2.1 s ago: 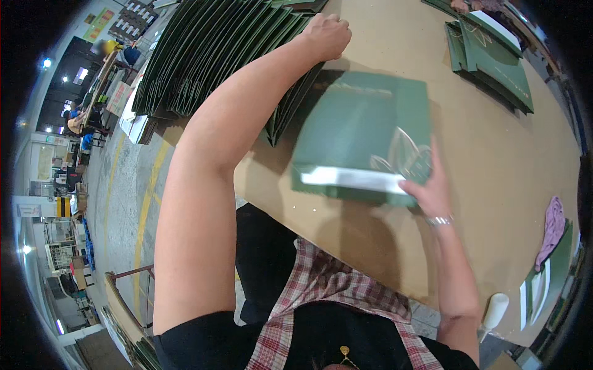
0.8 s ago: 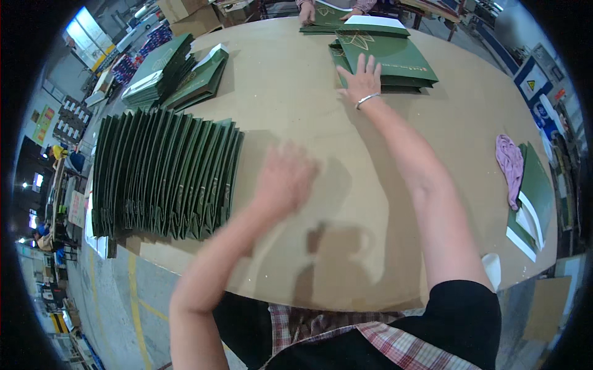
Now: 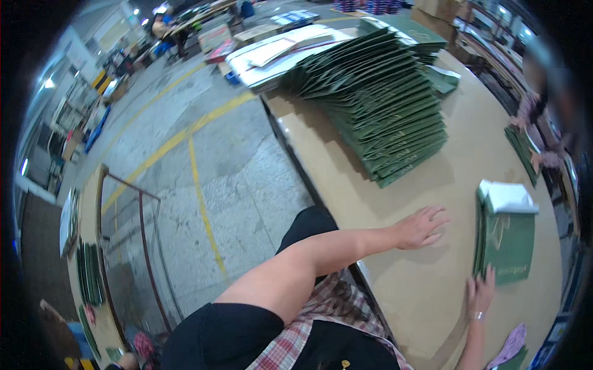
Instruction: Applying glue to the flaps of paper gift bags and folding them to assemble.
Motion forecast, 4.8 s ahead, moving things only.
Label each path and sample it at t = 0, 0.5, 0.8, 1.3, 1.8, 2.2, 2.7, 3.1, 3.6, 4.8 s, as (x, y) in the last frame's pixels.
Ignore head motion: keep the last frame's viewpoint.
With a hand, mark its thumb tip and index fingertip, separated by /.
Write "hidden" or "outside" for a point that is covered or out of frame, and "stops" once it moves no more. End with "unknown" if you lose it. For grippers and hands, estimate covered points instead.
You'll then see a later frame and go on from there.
green paper gift bag: (508, 236) (491, 258) (488, 278) (509, 298) (486, 273) (436, 298) (437, 304) (439, 293) (442, 289) (436, 297)
green paper gift bag: (481, 242) (465, 269) (456, 282) (468, 324) (478, 320) (504, 317) stops
white glue squeeze bottle: outside outside outside outside outside outside outside (429, 343) (422, 319) outside
left hand: (435, 238)/(446, 220) (432, 275)/(440, 265) (408, 261)/(415, 245) (485, 250)/(516, 239) (453, 237)/(454, 233) (394, 263)/(393, 258) (399, 271)/(403, 263) (404, 266)/(405, 260) (402, 267)/(404, 263) (399, 260)/(402, 257)
right hand: (472, 282)/(479, 279) (459, 303)/(477, 279) (495, 326)/(500, 309) (488, 331)/(493, 327) (456, 329)/(468, 325) (479, 353)/(498, 352) outside (414, 340)/(451, 346) (409, 314)/(438, 318) (438, 369)/outside

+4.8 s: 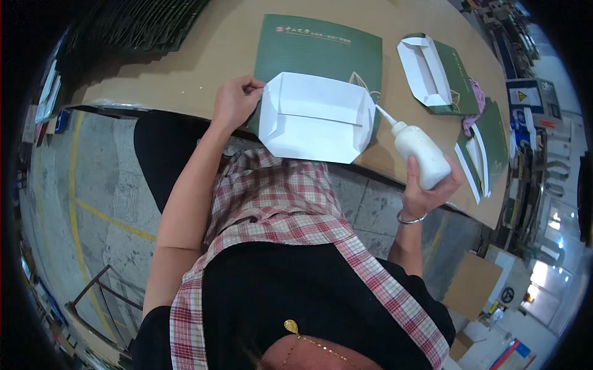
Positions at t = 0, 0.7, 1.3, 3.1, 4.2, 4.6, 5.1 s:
green paper gift bag: (318, 83) (319, 85) (330, 74) (332, 74) (330, 72) (326, 66) (330, 73)
white glue squeeze bottle: (420, 154) (405, 139) (387, 152) (361, 148) (382, 115) (392, 109) (413, 166)
left hand: (261, 90)/(262, 86) (260, 89)/(262, 86) (275, 98)/(275, 85) (277, 100)/(279, 92) (304, 115)/(317, 107) (346, 117)/(356, 111) (348, 118)/(360, 115)
right hand: (408, 158)/(448, 157) (391, 141)/(425, 134) (380, 158)/(428, 142) (357, 152)/(377, 131) (394, 119)/(389, 109) (404, 115)/(398, 104) (404, 168)/(433, 160)

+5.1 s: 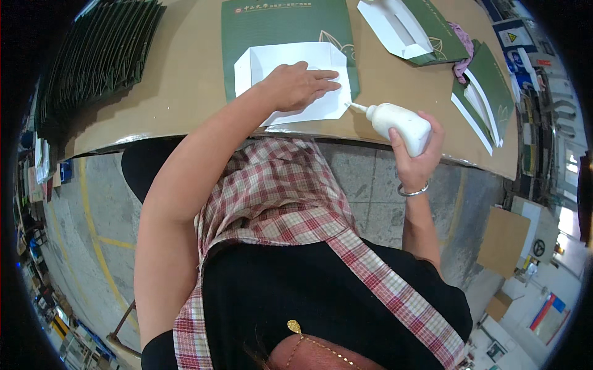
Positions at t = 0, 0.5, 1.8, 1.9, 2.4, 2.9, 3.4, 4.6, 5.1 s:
green paper gift bag: (289, 54) (289, 56) (287, 54) (286, 54) (285, 53) (287, 55) (284, 57) (292, 79) (290, 68)
white glue squeeze bottle: (399, 126) (387, 122) (341, 131) (328, 131) (296, 126) (423, 111) (413, 109) stops
left hand: (321, 92)/(334, 86) (322, 89)/(334, 86) (323, 86)/(336, 85) (324, 86)/(336, 85) (326, 86)/(340, 86) (325, 87)/(339, 85) (317, 98)/(330, 93) (236, 139)/(247, 113) (244, 121)/(243, 109)
right hand: (391, 130)/(421, 113) (382, 126)/(405, 110) (345, 133)/(365, 110) (334, 133)/(352, 109) (306, 129)/(317, 100) (426, 111)/(446, 83) (404, 101)/(403, 78) (349, 149)/(346, 105) (342, 117)/(349, 108)

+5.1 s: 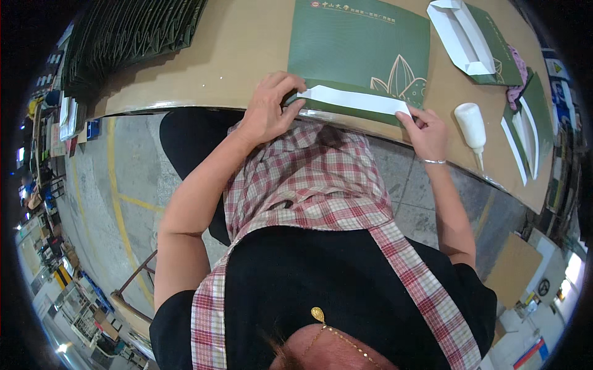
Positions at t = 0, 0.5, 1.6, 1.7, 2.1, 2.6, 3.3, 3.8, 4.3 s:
green paper gift bag: (359, 59) (360, 64) (376, 47) (360, 52) (365, 57) (319, 19) outside (205, 3) (205, 3)
green paper gift bag: (473, 43) (473, 43) (473, 43) (473, 43) (473, 43) (473, 43) (473, 43) (473, 43) (360, 35)
left hand: (301, 103)/(302, 91) (312, 103)/(311, 90) (373, 120)/(380, 88) (366, 125)/(370, 87) (306, 63)/(312, 36) (193, 36)/(192, 35) (193, 37)/(197, 28) (200, 64)/(205, 46) (283, 84)/(282, 46)
right hand: (398, 117)/(405, 109) (398, 120)/(409, 112) (419, 84)/(425, 60) (420, 91)/(422, 70) (412, 104)/(416, 82) (379, 49)/(376, 20) (224, 13)/(234, 2) outside (399, 57)/(376, 41)

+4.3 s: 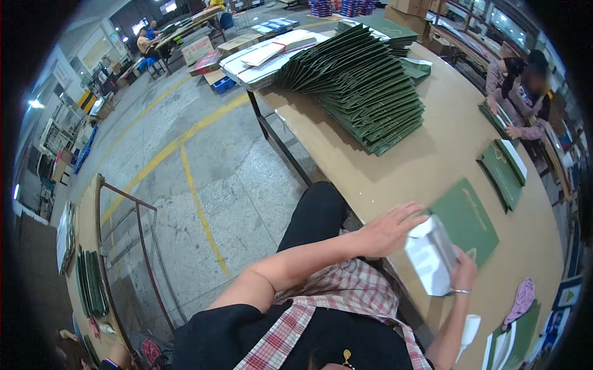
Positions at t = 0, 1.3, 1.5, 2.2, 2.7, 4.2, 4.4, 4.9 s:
green paper gift bag: (452, 239) (432, 253) (435, 257) (440, 242) (440, 242) (438, 245) stops
white glue squeeze bottle: (470, 330) (496, 323) (492, 316) (438, 269) (430, 265) (485, 316) (487, 319) (479, 329)
left hand: (403, 237)/(425, 218) (407, 237)/(408, 230) (406, 237)/(408, 235) (404, 229)/(407, 225) (403, 231)/(407, 228) (405, 235)/(411, 229) stops
right hand: (459, 265)/(455, 247) (481, 319)/(512, 316) (484, 315)/(515, 317) (425, 270)/(454, 263) (417, 267)/(442, 259) (484, 316)/(500, 325) (486, 318)/(503, 326) (478, 325)/(494, 331)

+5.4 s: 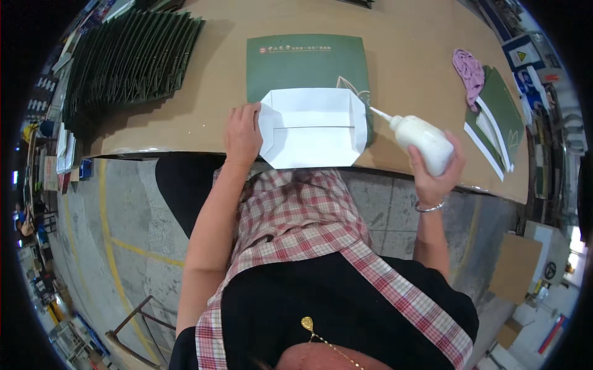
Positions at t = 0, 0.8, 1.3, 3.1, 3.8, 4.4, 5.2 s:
green paper gift bag: (309, 97) (306, 100) (307, 98) (307, 85) (307, 84) (309, 91) (316, 82)
white glue squeeze bottle: (423, 142) (395, 124) (397, 120) (303, 136) (341, 142) (388, 147) (383, 112)
left hand: (257, 113)/(258, 107) (253, 115)/(254, 108) (255, 114)/(256, 107) (264, 127)/(266, 120) (263, 126)/(264, 119) (261, 129)/(263, 121) (338, 134)/(352, 123)
right hand: (410, 148)/(448, 133) (385, 130)/(410, 109) (388, 124)/(411, 105) (301, 143)/(308, 111) (335, 148)/(343, 119) (382, 149)/(397, 123) (396, 112)/(384, 102)

